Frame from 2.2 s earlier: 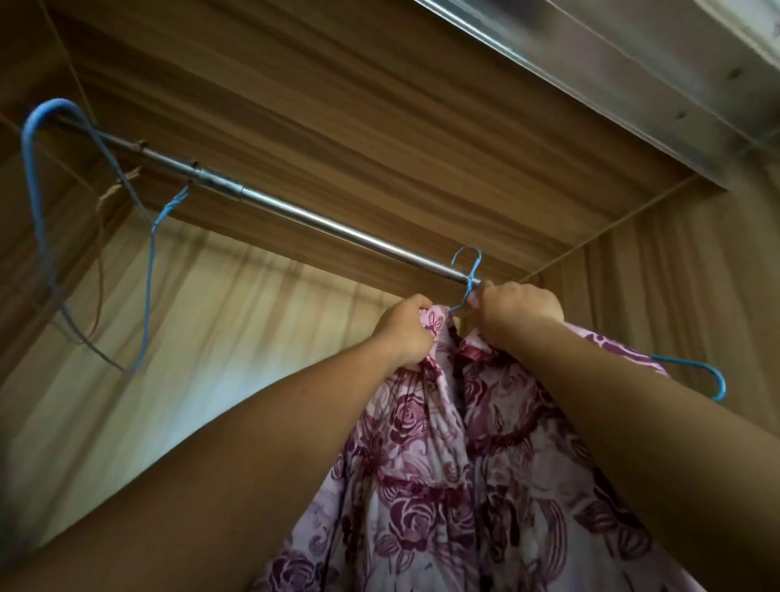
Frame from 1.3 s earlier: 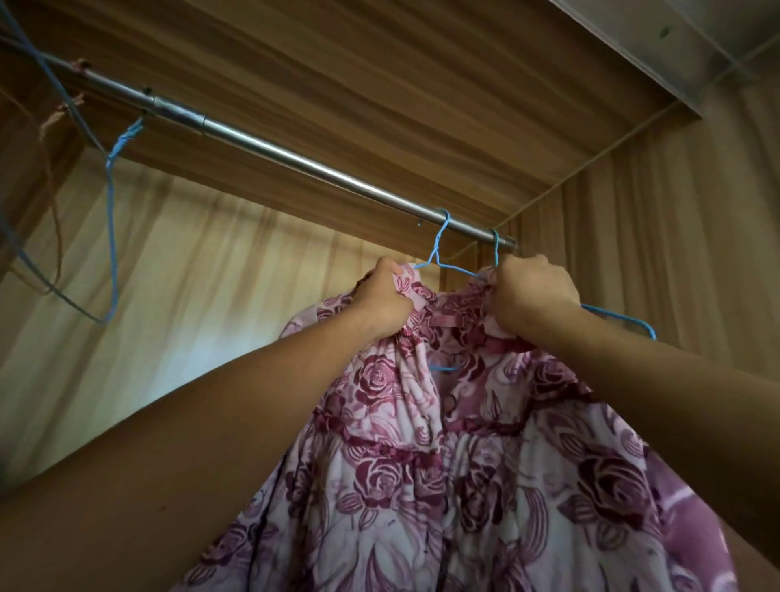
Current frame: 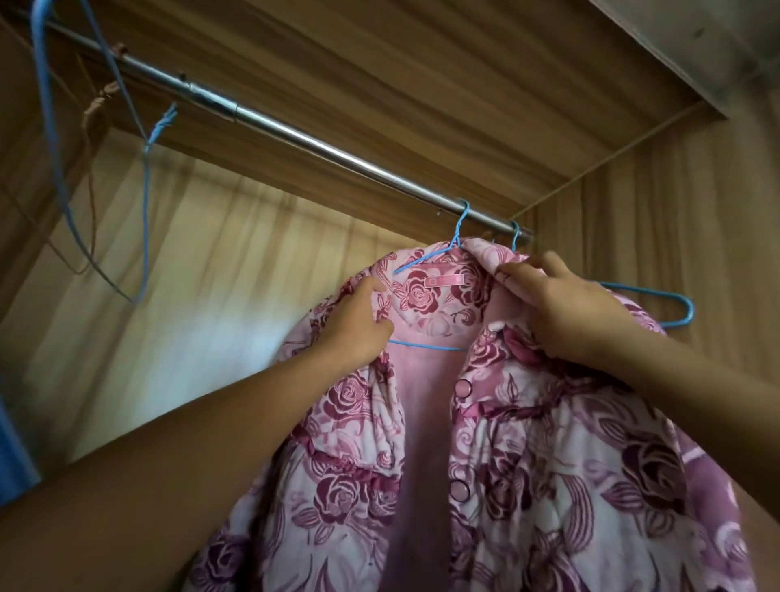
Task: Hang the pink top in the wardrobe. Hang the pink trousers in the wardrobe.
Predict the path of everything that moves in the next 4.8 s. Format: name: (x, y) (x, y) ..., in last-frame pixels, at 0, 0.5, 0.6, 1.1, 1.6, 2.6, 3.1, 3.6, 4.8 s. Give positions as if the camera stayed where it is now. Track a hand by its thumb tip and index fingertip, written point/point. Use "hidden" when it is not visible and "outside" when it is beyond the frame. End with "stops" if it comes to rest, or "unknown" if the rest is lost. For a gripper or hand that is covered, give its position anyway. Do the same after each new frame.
pink floral top: (475, 458) (482, 473) (470, 484) (488, 546) (488, 546) (488, 546) hidden hidden hidden
left hand: (382, 322)/(386, 293) (400, 379)/(406, 337) (393, 404)/(404, 382) outside outside unknown
right hand: (521, 314)/(496, 262) (505, 418)/(488, 382) (482, 452)/(482, 436) outside/(361, 580) outside unknown

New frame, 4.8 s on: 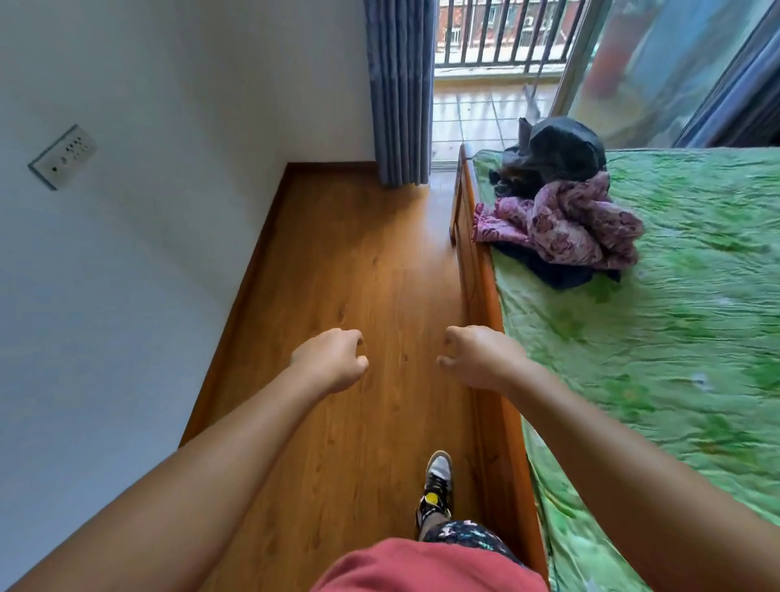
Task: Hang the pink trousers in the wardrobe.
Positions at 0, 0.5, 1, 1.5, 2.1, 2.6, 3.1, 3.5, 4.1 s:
pink floral trousers: (567, 226) (567, 226) (567, 226) (567, 226) (574, 218) (582, 172) (653, 136) (659, 125) (671, 122)
left hand: (367, 350)/(363, 330) (440, 214)/(437, 209) (478, 158)/(479, 161) (534, 162)/(537, 165) (539, 192)/(550, 199) (631, 137)/(633, 131) outside outside (752, 34)/(739, 67)
right hand: (436, 352)/(444, 338) (497, 223)/(507, 226) (525, 178)/(534, 185) (572, 191)/(578, 199) (536, 224)/(552, 225) (627, 168)/(626, 166) (751, 129)/(774, 160) outside/(758, 116) outside

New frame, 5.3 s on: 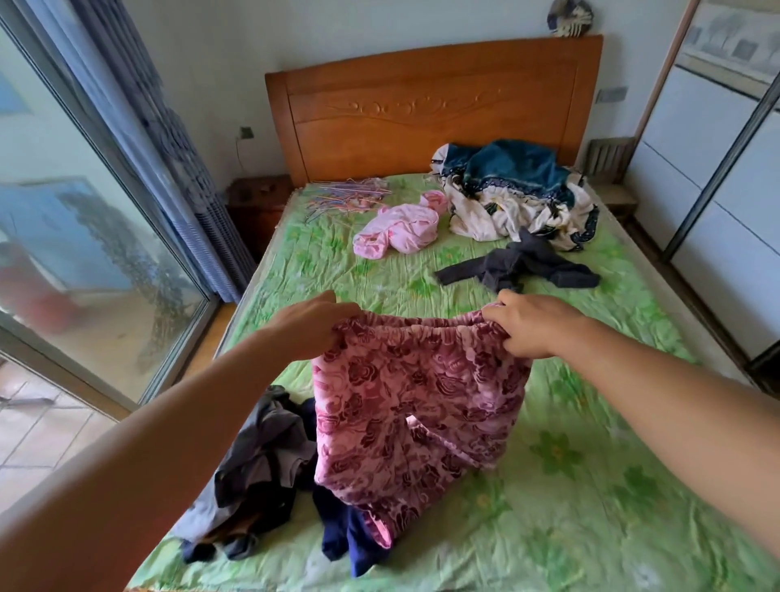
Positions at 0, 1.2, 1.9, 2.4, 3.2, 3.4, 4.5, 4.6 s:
pink floral trousers: (414, 415) (734, 217) hidden hidden hidden outside outside outside
left hand: (333, 327)/(363, 314) outside unknown

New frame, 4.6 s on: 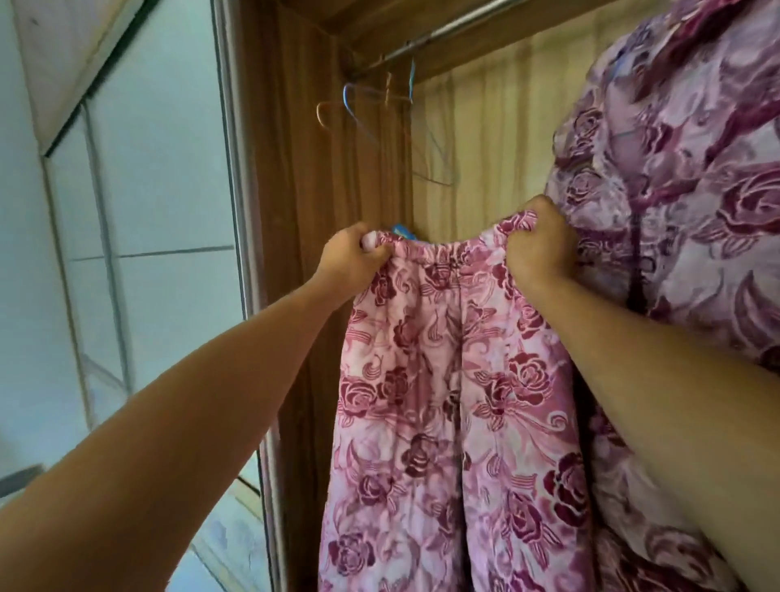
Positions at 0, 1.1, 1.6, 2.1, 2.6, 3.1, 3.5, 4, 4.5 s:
pink floral trousers: (457, 433) (453, 487) (432, 455) stops
blue wire hanger: (405, 132) (405, 132) (405, 132) (405, 132) (405, 132) (406, 136) (411, 137) (406, 134) (428, 193)
left hand: (389, 245)/(375, 251) (407, 425)/(396, 421) (411, 377)/(403, 375) (392, 263)/(387, 260) (375, 122)/(363, 149) (353, 81)/(346, 86) (341, 109)/(338, 111) (358, 93)/(363, 98) (396, 89)/(400, 86)
right hand: (530, 238)/(520, 220) (504, 438)/(499, 424) (462, 371)/(473, 378) (459, 261)/(473, 259) (437, 196)/(449, 195) (452, 158)/(465, 164) (458, 150)/(468, 156) (451, 148)/(468, 158) (499, 169)/(513, 177)

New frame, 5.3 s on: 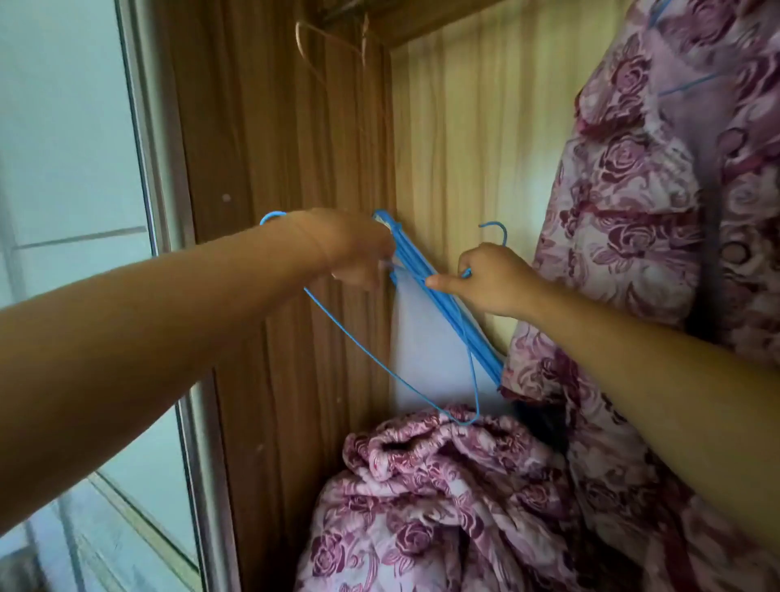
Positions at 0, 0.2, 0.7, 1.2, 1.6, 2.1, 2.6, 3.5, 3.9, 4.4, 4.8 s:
pink floral trousers: (445, 513) (445, 513) (445, 513) (445, 513) (440, 503) (440, 496) (438, 492) (451, 460) (430, 386) (431, 194) (429, 139)
blue wire hanger: (408, 317) (418, 358) (413, 371) (414, 384) (421, 385) (431, 397) (472, 370) (485, 339) (472, 265) (485, 128) (467, 69)
left hand: (371, 272)/(373, 272) (432, 356)/(421, 340) (428, 336)/(422, 345) (441, 345)/(434, 357) (453, 355)/(441, 366) (461, 365)/(455, 362) (427, 427)/(431, 396) (440, 348)/(438, 330) (413, 264)/(395, 264) (366, 133)/(339, 148) (367, 16)/(349, 18)
right hand: (427, 282)/(473, 292) (424, 329)/(458, 315) (509, 390)/(517, 384) (510, 435)/(530, 448) (496, 363)/(496, 374) (464, 396)/(473, 376) (499, 374)/(499, 362) (487, 335)/(522, 334) (532, 283)/(550, 275) (556, 142)/(574, 143) (531, 88)/(550, 101)

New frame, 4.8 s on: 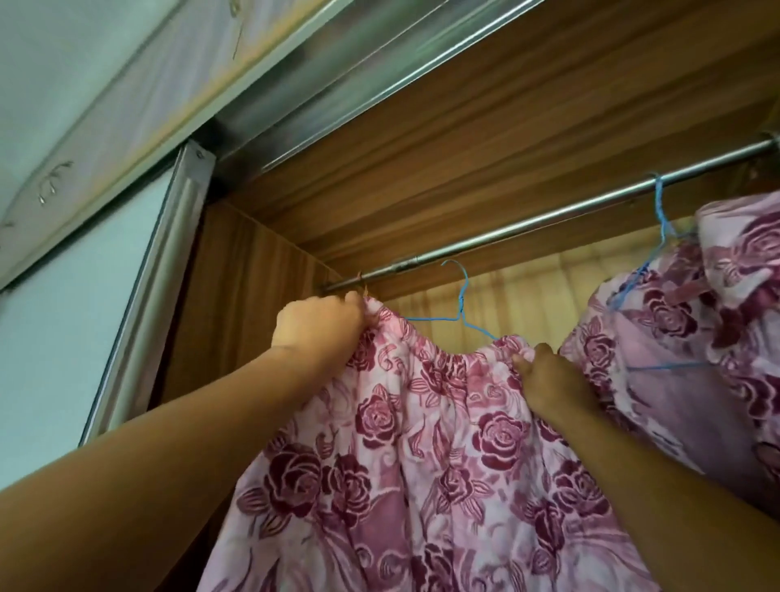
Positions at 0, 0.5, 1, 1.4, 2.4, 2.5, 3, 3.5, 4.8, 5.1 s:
pink floral trousers: (433, 488) (395, 467) (372, 465) (352, 519) (389, 591) (396, 583) (453, 584) outside outside outside
blue wire hanger: (453, 332) (423, 337) (383, 313) (363, 335) (369, 345) (369, 345) hidden hidden hidden hidden
left hand: (365, 307)/(349, 306) (332, 290)/(331, 290) (302, 275)/(304, 273) (297, 316)/(294, 313) outside outside outside outside unknown
right hand: (516, 354)/(536, 364) (485, 404)/(509, 409) (453, 370)/(451, 367) (403, 432)/(415, 428) outside outside outside outside outside unknown

